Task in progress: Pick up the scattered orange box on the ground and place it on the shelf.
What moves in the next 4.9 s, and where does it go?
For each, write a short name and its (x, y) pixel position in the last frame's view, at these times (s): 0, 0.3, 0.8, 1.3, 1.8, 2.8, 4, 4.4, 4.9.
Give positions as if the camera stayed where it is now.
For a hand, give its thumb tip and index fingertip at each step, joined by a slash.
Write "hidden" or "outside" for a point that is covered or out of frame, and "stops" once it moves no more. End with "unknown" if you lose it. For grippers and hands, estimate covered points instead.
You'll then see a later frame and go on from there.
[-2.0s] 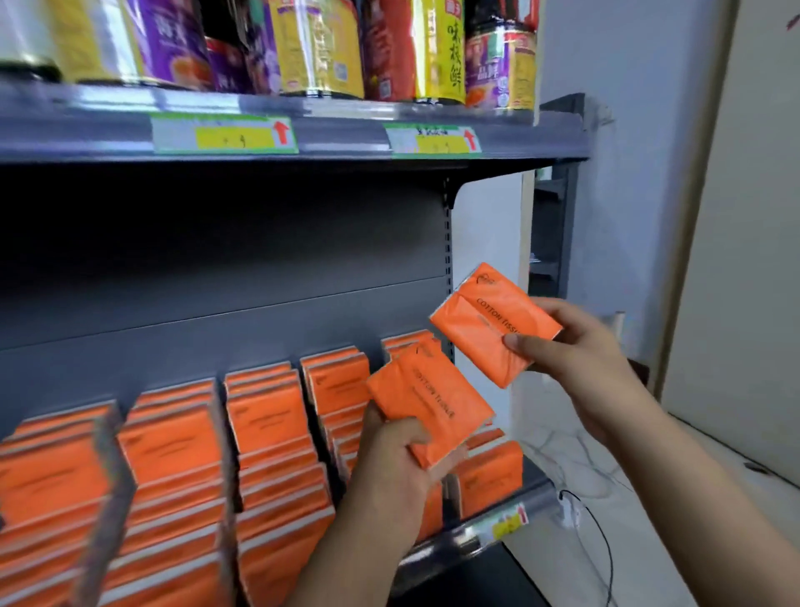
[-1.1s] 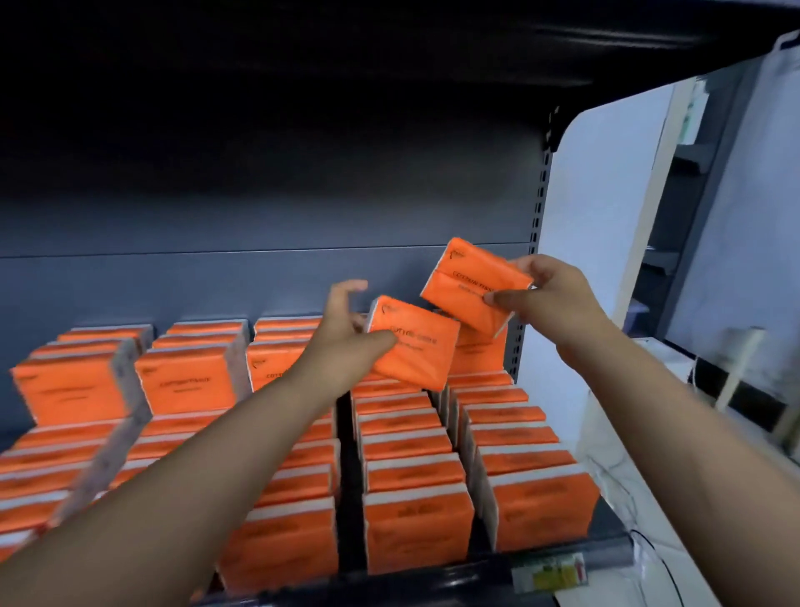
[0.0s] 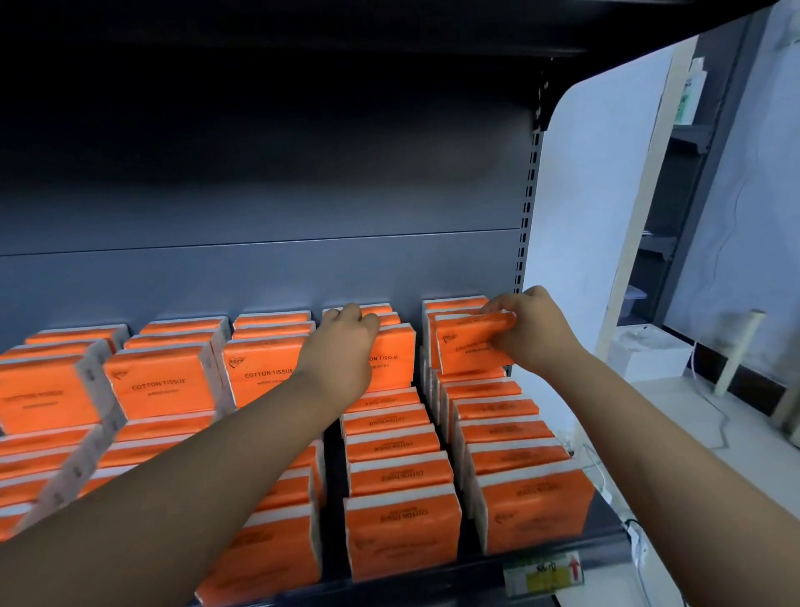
left hand: (341, 353)/(364, 333) (362, 355)/(368, 331) (396, 338)/(376, 304) (491, 336)/(467, 286) unknown
right hand: (502, 338)/(484, 316) (491, 348)/(482, 319) (467, 330)/(476, 290) (557, 313)/(580, 278) unknown

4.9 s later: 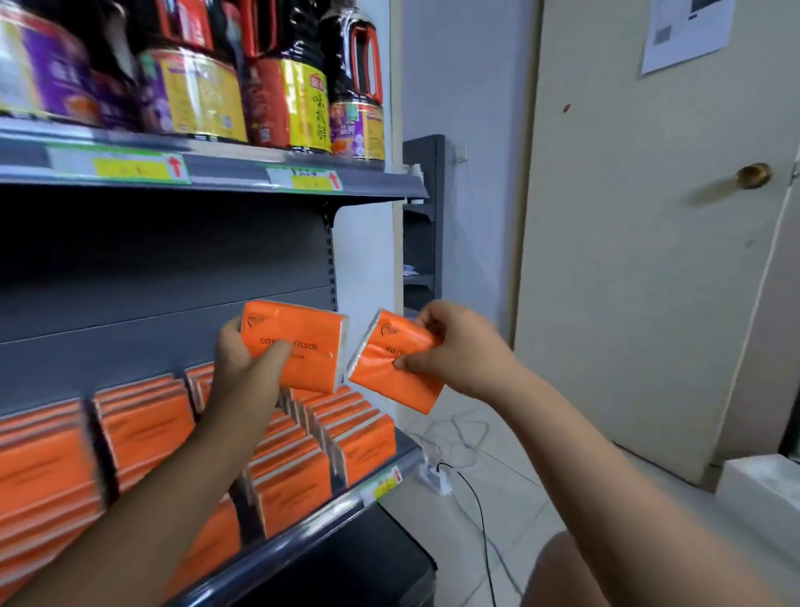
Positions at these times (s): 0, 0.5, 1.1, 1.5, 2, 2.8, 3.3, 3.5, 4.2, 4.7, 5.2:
orange tissue pack: (294, 347) (135, 410) (204, 389) (225, 396) (246, 400) (241, 407) stops
orange tissue pack: (399, 360) (260, 375) (306, 367) (317, 383) (311, 382) (331, 368) stops
left hand: (289, 337)/(265, 315) (106, 416)/(90, 402) (193, 400)/(185, 371) (214, 407)/(204, 387) (233, 407)/(220, 387) (212, 407)/(200, 394) (227, 394)/(223, 376) (272, 385)/(250, 363) (786, 508)/(714, 449) outside outside
right hand: (399, 367)/(419, 336) (257, 385)/(267, 355) (308, 369)/(305, 351) (319, 380)/(307, 360) (296, 369)/(282, 355) (263, 399)/(252, 389) (263, 377)/(282, 391) (266, 357)/(290, 374) outside outside outside

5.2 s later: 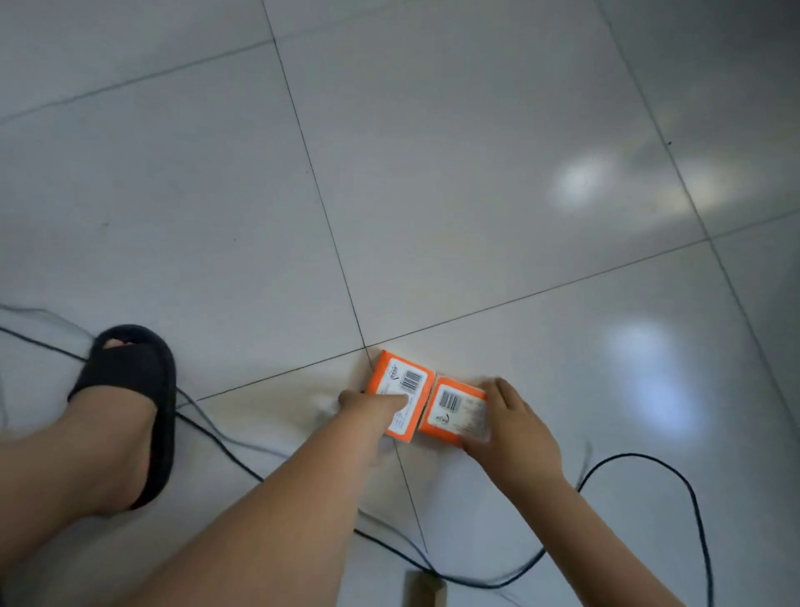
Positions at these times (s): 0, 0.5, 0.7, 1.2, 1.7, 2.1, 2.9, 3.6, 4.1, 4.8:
orange tissue pack: (400, 394) (378, 330) (282, 224) hidden hidden hidden hidden hidden hidden hidden
orange tissue pack: (456, 412) (448, 326) (381, 177) hidden hidden hidden hidden hidden hidden hidden
left hand: (420, 394)/(369, 403) (376, 338)/(351, 328) (286, 236)/(271, 223) unknown
right hand: (454, 437)/(481, 385) (453, 344)/(480, 330) (392, 207)/(427, 174) unknown

